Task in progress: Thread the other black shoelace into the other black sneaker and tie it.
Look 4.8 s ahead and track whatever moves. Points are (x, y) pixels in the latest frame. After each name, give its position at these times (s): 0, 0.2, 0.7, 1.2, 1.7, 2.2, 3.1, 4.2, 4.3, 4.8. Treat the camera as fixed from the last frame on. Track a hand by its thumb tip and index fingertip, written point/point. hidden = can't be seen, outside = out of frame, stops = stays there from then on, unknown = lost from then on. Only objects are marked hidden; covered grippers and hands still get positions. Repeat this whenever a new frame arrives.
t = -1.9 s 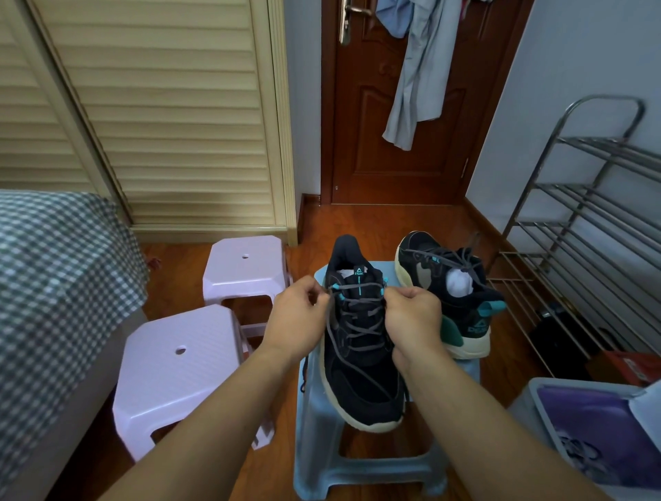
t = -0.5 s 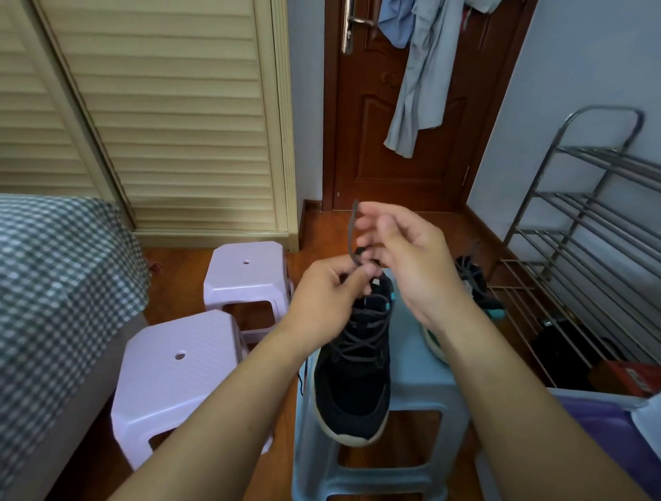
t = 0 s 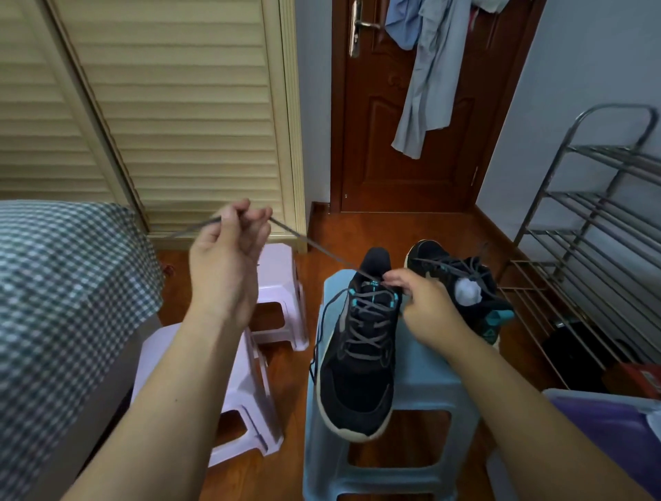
dark gray-black shoelace: (364, 305) (366, 308) (378, 313) (378, 313) (370, 317) stops
left hand: (233, 208)/(249, 202) (308, 280)/(301, 263) (367, 328)/(368, 300) (366, 329)/(368, 299) (361, 296)/(341, 301) (349, 294)/(343, 321) (355, 314)/(348, 320) (357, 336)/(340, 335) (353, 336)/(341, 337) (358, 312)/(355, 307)
right hand: (413, 307)/(383, 277) (394, 304)/(380, 282) (392, 300)/(399, 314) (402, 253)/(395, 257) (377, 305)/(374, 303) (386, 297)/(390, 321) (376, 326)/(378, 331) (374, 341)/(382, 353) (377, 339)/(384, 348) (396, 298)/(403, 284)

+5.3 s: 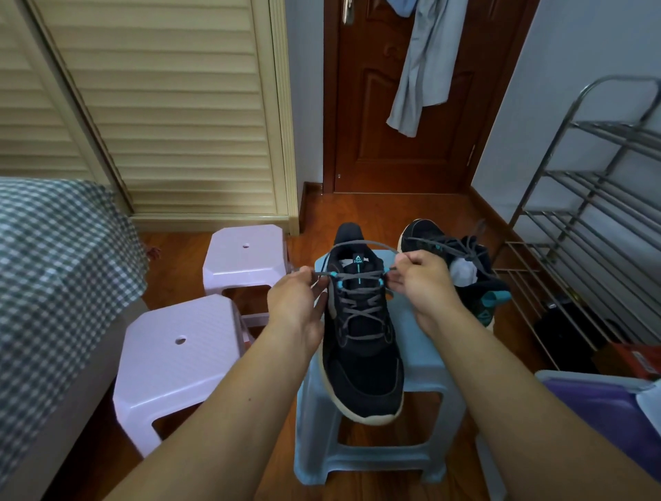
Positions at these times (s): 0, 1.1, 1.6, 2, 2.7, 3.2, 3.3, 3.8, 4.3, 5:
left hand: (311, 272)/(317, 268) (369, 246)/(355, 277) (361, 268)/(372, 263) (360, 257)/(365, 251) (320, 252)/(340, 252) (267, 260)/(270, 290) (301, 266)/(312, 310) (351, 253)/(359, 248) (351, 281)/(351, 262) (363, 298)/(356, 254)
right hand: (399, 255)/(390, 259) (361, 238)/(340, 233) (381, 262)/(361, 251) (366, 228)/(357, 256) (438, 224)/(429, 224) (451, 237)/(438, 240) (436, 224)/(430, 239) (376, 277)/(378, 261) (382, 268)/(379, 262) (375, 306)/(374, 281)

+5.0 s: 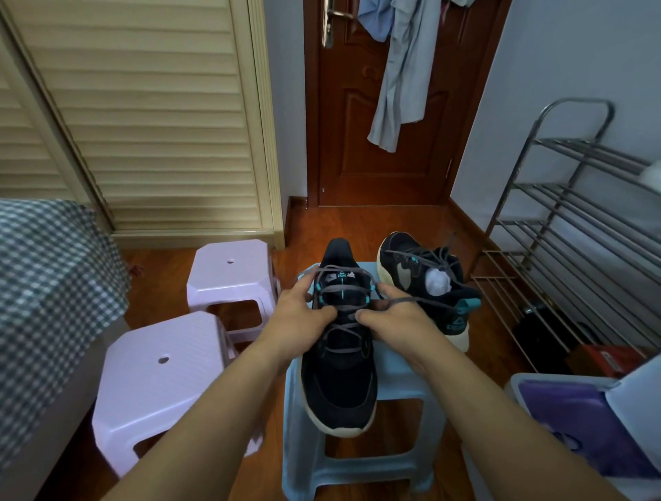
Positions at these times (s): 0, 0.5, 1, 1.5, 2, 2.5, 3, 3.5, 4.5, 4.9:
dark gray-black shoelace: (344, 305) (345, 300) (342, 298) (344, 302) (344, 296) (345, 300) (343, 295) (344, 292) (344, 290) (341, 296)
left hand: (342, 310)/(335, 268) (320, 298)/(316, 309) (332, 317)/(321, 319) (334, 309)/(327, 315) (328, 297)/(317, 314) (322, 299)/(318, 298) (305, 259)/(320, 256) (285, 291)/(299, 284) (333, 237)/(344, 275) (338, 273)/(341, 266)
right hand: (355, 318)/(354, 294) (358, 311)/(357, 304) (347, 325)/(348, 310) (355, 321)/(346, 309) (350, 300)/(354, 301) (359, 302)/(357, 308) (390, 294)/(386, 271) (415, 273)/(412, 274) (354, 236)/(351, 257) (340, 266)/(336, 273)

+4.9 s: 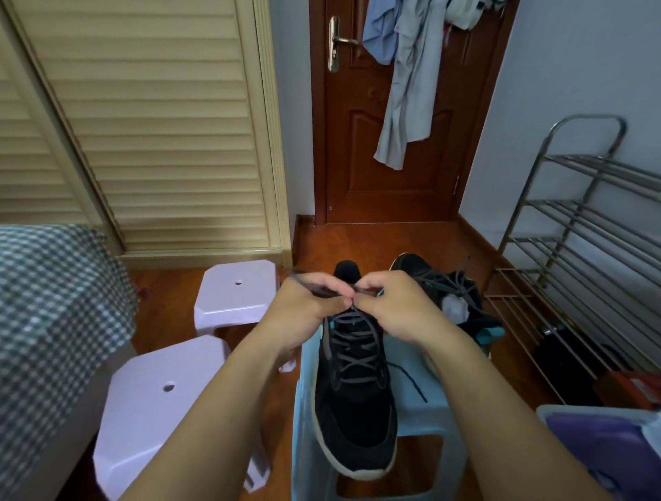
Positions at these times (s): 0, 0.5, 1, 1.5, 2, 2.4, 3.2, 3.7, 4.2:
left hand: (350, 301)/(352, 293) (346, 287)/(339, 290) (343, 285)/(333, 291) (299, 293)/(317, 293) (349, 279)/(341, 268) (347, 269)/(351, 306) (351, 313)/(348, 302) (333, 285)/(323, 288) (342, 281)/(326, 299)
right hand: (351, 293)/(347, 301) (362, 284)/(346, 264) (354, 280)/(343, 279) (371, 266)/(376, 266) (356, 263)/(348, 259) (355, 265)/(365, 296) (349, 294)/(339, 291) (348, 290)/(339, 293) (357, 278)/(351, 276)

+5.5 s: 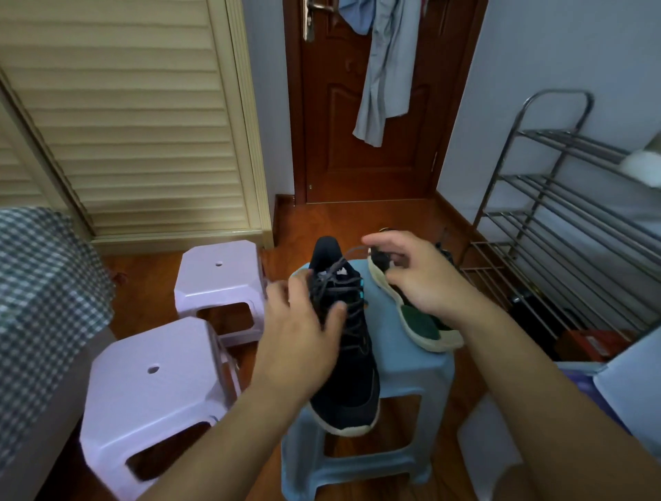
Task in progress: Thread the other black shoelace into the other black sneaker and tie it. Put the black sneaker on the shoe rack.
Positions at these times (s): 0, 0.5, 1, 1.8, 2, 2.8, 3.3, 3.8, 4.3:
black sneaker with teal accents: (344, 341) (324, 303) (359, 310) (306, 303) (316, 305) (394, 217) (450, 128) (590, 82) (622, 97)
black sneaker with teal accents: (416, 300) (425, 290) (435, 271) (385, 306) (367, 299) (453, 225) (486, 141) (631, 99) (651, 113)
dark gray-black shoelace: (336, 284) (315, 275) (358, 274) (305, 278) (315, 273) (398, 173) (459, 106) (605, 63) (636, 83)
left hand: (343, 303)/(313, 273) (288, 334)/(302, 285) (357, 315)/(367, 276) (341, 367)/(314, 283) (334, 350)/(319, 301) (401, 246)/(400, 218) (440, 149)/(446, 132) (553, 103)/(565, 86) (582, 109)/(594, 100)
right hand: (388, 274)/(361, 244) (432, 307)/(448, 292) (459, 285)/(472, 276) (296, 339)/(317, 310) (364, 291)/(370, 265) (437, 236)/(463, 219) (478, 153)/(488, 135) (605, 105)/(620, 96) (617, 118)/(641, 110)

